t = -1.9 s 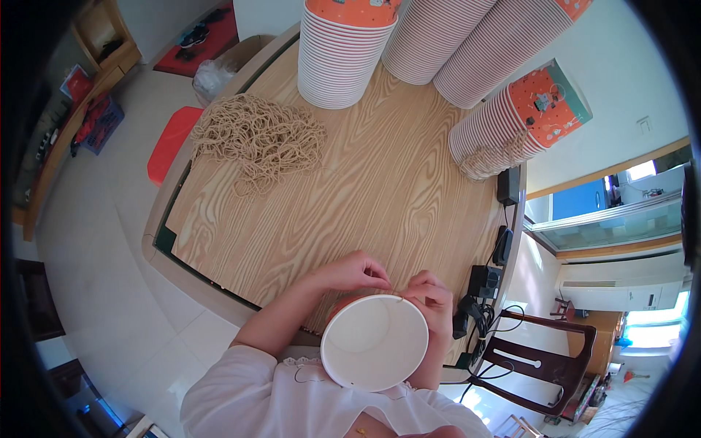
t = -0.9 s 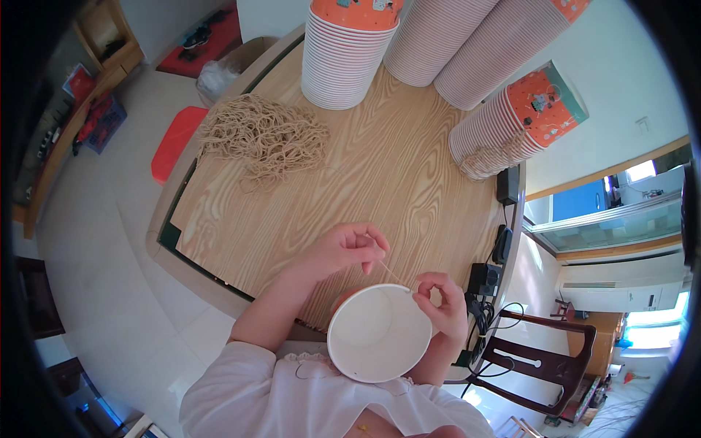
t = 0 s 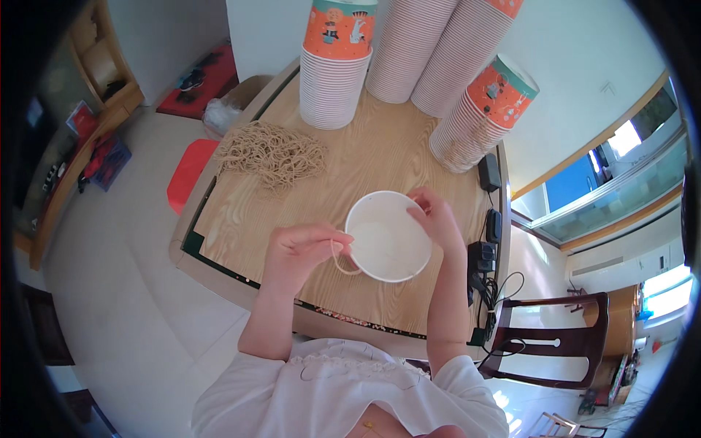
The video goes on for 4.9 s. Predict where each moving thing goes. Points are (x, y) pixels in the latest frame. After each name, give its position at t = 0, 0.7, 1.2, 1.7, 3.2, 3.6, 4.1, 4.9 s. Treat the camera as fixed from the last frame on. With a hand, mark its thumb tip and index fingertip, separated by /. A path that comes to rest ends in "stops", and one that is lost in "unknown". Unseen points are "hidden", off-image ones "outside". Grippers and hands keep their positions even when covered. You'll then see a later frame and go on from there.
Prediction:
orange paper bucket with white interior: (388, 235) (376, 288) (376, 288) (376, 288) hidden (372, 286) stops
piece of tan twine: (337, 263) (365, 280) (380, 272) (348, 300) (354, 300) stops
left hand: (337, 245)/(344, 234) (388, 275)/(379, 272) (392, 272)/(386, 269) (364, 256)/(362, 250) (384, 253)/(379, 253) (387, 252)/(382, 253) (389, 250)/(385, 248) (390, 251)/(389, 245)
right hand: (413, 209)/(415, 199) (389, 282)/(396, 265) (402, 275)/(404, 271) (432, 274)/(433, 272) unknown

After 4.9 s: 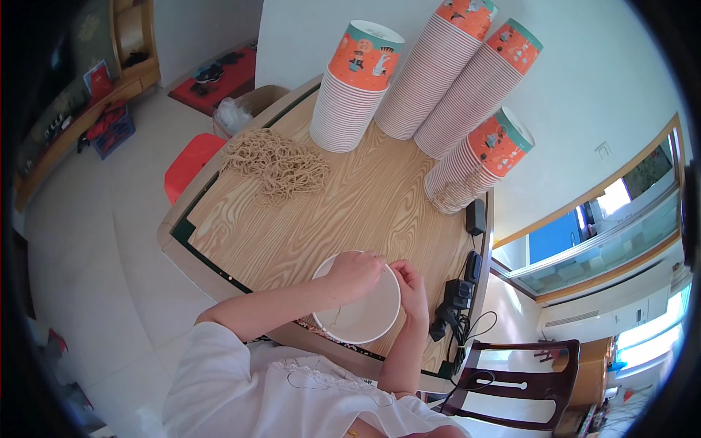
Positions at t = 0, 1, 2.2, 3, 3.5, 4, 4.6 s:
orange paper bucket with white interior: (357, 304) (368, 328) (372, 334) stops
piece of tan twine: (337, 313) (359, 327) (363, 334) stops
left hand: (376, 275)/(376, 270) (382, 282)/(383, 280) (379, 290)/(381, 287) (378, 293)/(379, 289) (371, 288)/(363, 286) (370, 288)/(381, 289) (371, 286)/(374, 288)
right hand: (392, 270)/(388, 269) (393, 269)/(391, 269) (386, 280)/(386, 278) (386, 288)/(385, 286) (387, 284)/(388, 282) (389, 281)/(390, 279) (385, 279)/(384, 277)

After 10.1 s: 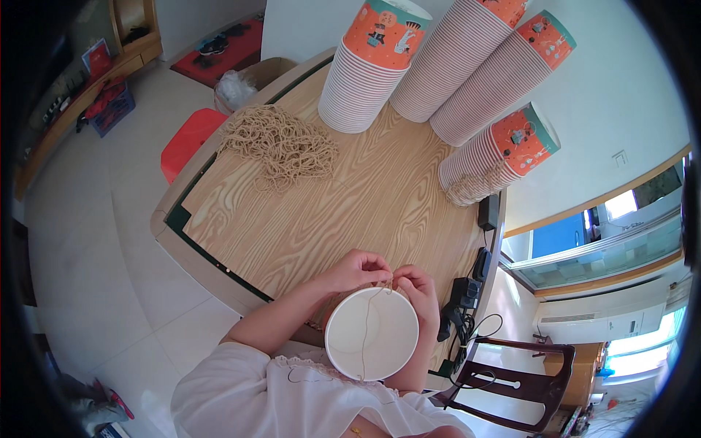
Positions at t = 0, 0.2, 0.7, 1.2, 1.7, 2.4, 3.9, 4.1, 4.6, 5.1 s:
piece of tan twine: (365, 330) (365, 330) (364, 330) (360, 332) (363, 328) (369, 327) (376, 329) (377, 330) stops
right hand: (397, 279)/(396, 278) (394, 281)/(394, 279) (392, 288)/(396, 281) (385, 296)/(385, 289) (389, 291)/(392, 284) (386, 285)/(390, 280) (386, 285)/(391, 279) (389, 284)/(393, 279) (394, 283)/(396, 277) (395, 281)/(396, 275)

